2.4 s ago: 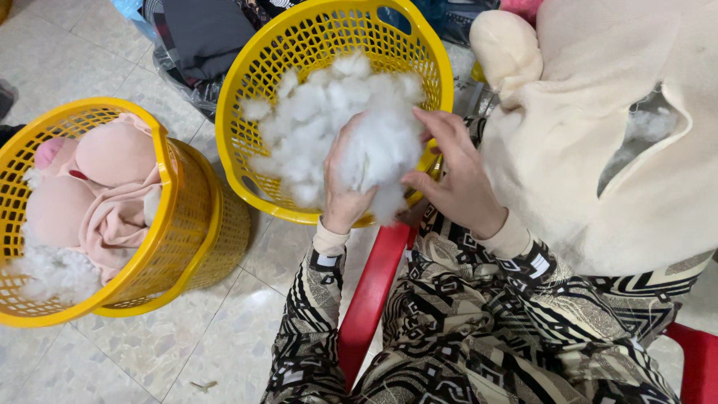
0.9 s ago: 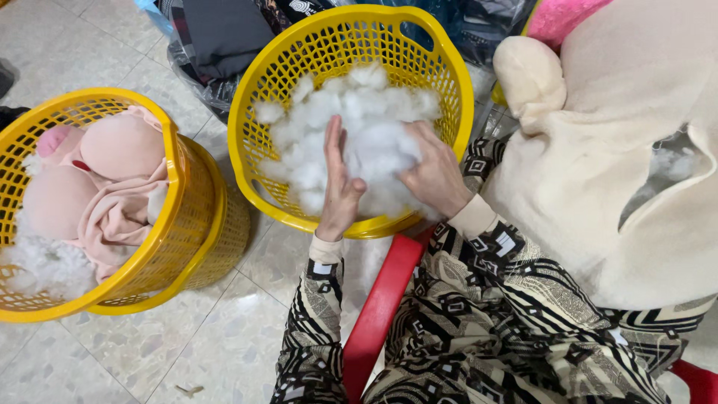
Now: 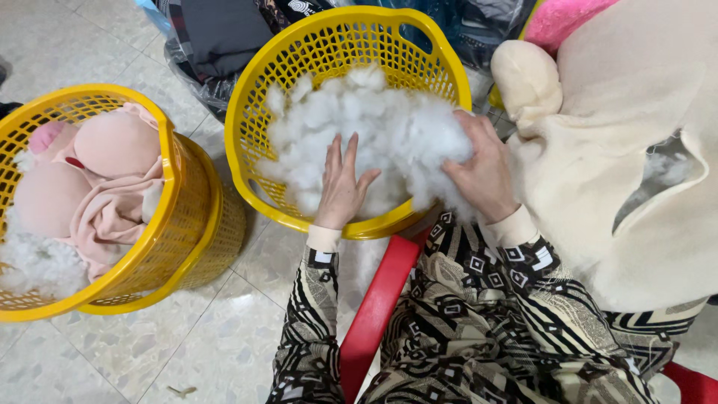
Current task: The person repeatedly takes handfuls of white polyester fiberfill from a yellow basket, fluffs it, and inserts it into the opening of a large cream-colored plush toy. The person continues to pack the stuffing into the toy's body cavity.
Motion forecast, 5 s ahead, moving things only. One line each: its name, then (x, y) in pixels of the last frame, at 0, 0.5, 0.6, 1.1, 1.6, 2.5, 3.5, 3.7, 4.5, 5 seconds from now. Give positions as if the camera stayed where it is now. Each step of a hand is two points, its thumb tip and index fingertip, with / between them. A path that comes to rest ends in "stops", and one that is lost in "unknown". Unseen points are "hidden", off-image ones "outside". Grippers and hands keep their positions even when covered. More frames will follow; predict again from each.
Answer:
clump of white fiberfill: (438, 146) (419, 173) (424, 164) (461, 153) (460, 144) (407, 182) (378, 162) (377, 156) (330, 138) (374, 152)
left hand: (382, 168)/(355, 129) (389, 144)/(402, 135) (358, 143)/(377, 137) (240, 153)/(258, 124) (403, 169)/(389, 116) (405, 184)/(419, 163) (388, 197)/(364, 123) (402, 189)/(388, 141) (344, 160)/(335, 144) (379, 173)/(371, 146)
right hand: (447, 159)/(456, 114) (431, 178)/(431, 138) (438, 173)/(438, 137) (468, 157)/(476, 121) (467, 149)/(497, 106) (427, 173)/(417, 159) (393, 176)/(398, 130) (394, 170)/(405, 130) (441, 148)/(449, 114) (399, 179)/(405, 135)

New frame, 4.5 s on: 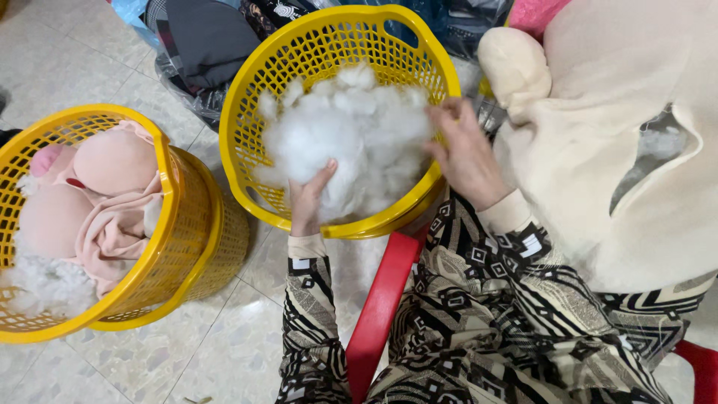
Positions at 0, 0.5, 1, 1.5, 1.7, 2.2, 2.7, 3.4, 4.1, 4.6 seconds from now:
clump of white fiberfill: (319, 146) (362, 156) (360, 153) (297, 149) (273, 152) (350, 157) (334, 160) (349, 168) (364, 180) (345, 168)
left hand: (334, 167)/(324, 151) (369, 176)/(360, 150) (383, 163)/(368, 134) (323, 164)/(313, 148) (301, 163)/(297, 154) (364, 185)/(353, 156) (348, 185)/(334, 157) (358, 194)/(349, 165) (357, 191)/(359, 177) (360, 183)/(346, 153)
right hand: (427, 147)/(431, 112) (387, 181)/(388, 138) (426, 162)/(406, 138) (567, 116)/(571, 85) (466, 110)/(461, 72) (394, 190)/(390, 133) (498, 113)/(500, 103) (392, 161)/(405, 93) (424, 151)/(404, 135) (391, 150)/(407, 85)

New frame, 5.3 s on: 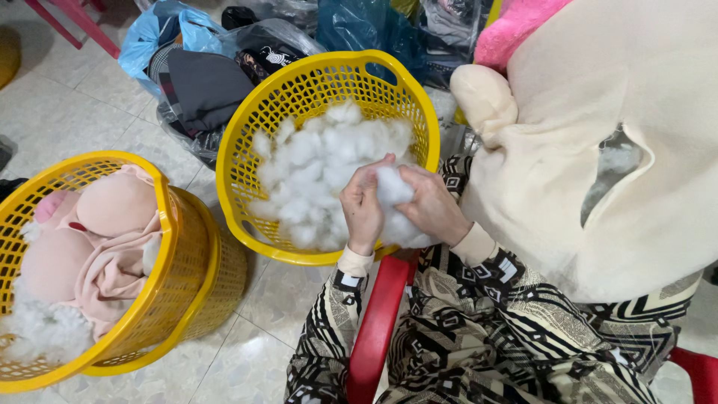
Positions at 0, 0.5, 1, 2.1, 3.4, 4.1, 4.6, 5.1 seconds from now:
clump of white fiberfill: (395, 196) (452, 182) (443, 195) (446, 192) (452, 185) (434, 210) (445, 203) (440, 193)
left hand: (375, 168)/(387, 157) (276, 213)/(279, 182) (387, 162)/(383, 135) (380, 173)/(367, 148) (330, 121)/(325, 112) (414, 182)/(416, 175) (288, 149)/(292, 146) (369, 167)/(342, 135)
right hand: (394, 203)/(390, 178) (454, 186)/(451, 153) (444, 199)/(447, 160) (447, 200)/(462, 149) (454, 186)/(462, 152) (435, 205)/(433, 182) (444, 196)/(442, 171) (441, 194)/(446, 159)

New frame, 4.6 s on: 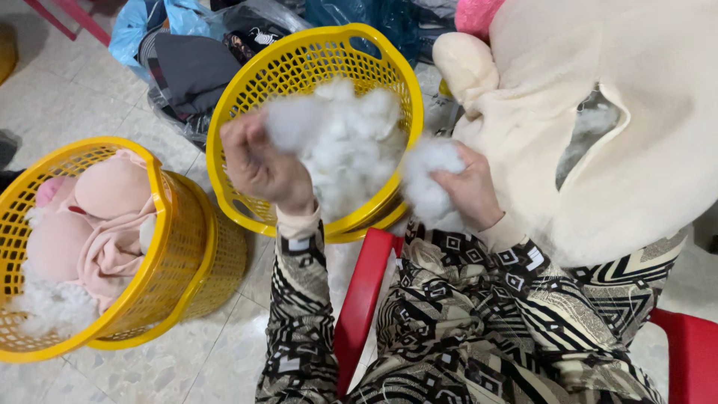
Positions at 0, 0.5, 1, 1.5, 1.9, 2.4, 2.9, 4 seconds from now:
clump of white fiberfill: (432, 180) (426, 169) (378, 173) (377, 191) (322, 177) (325, 175) (343, 191) (313, 146)
left hand: (266, 126)/(271, 124) (360, 149)/(333, 118) (409, 189)/(363, 121) (375, 189)/(379, 169) (325, 180)/(321, 161) (333, 180)/(311, 146) (370, 209)/(307, 139) (331, 137)/(315, 124)
right hand: (431, 172)/(429, 147) (427, 169)/(432, 135) (410, 166)/(386, 147) (386, 172)/(384, 171) (460, 82)/(457, 79) (369, 157)/(364, 123) (359, 181)/(356, 174) (351, 142)/(337, 95)

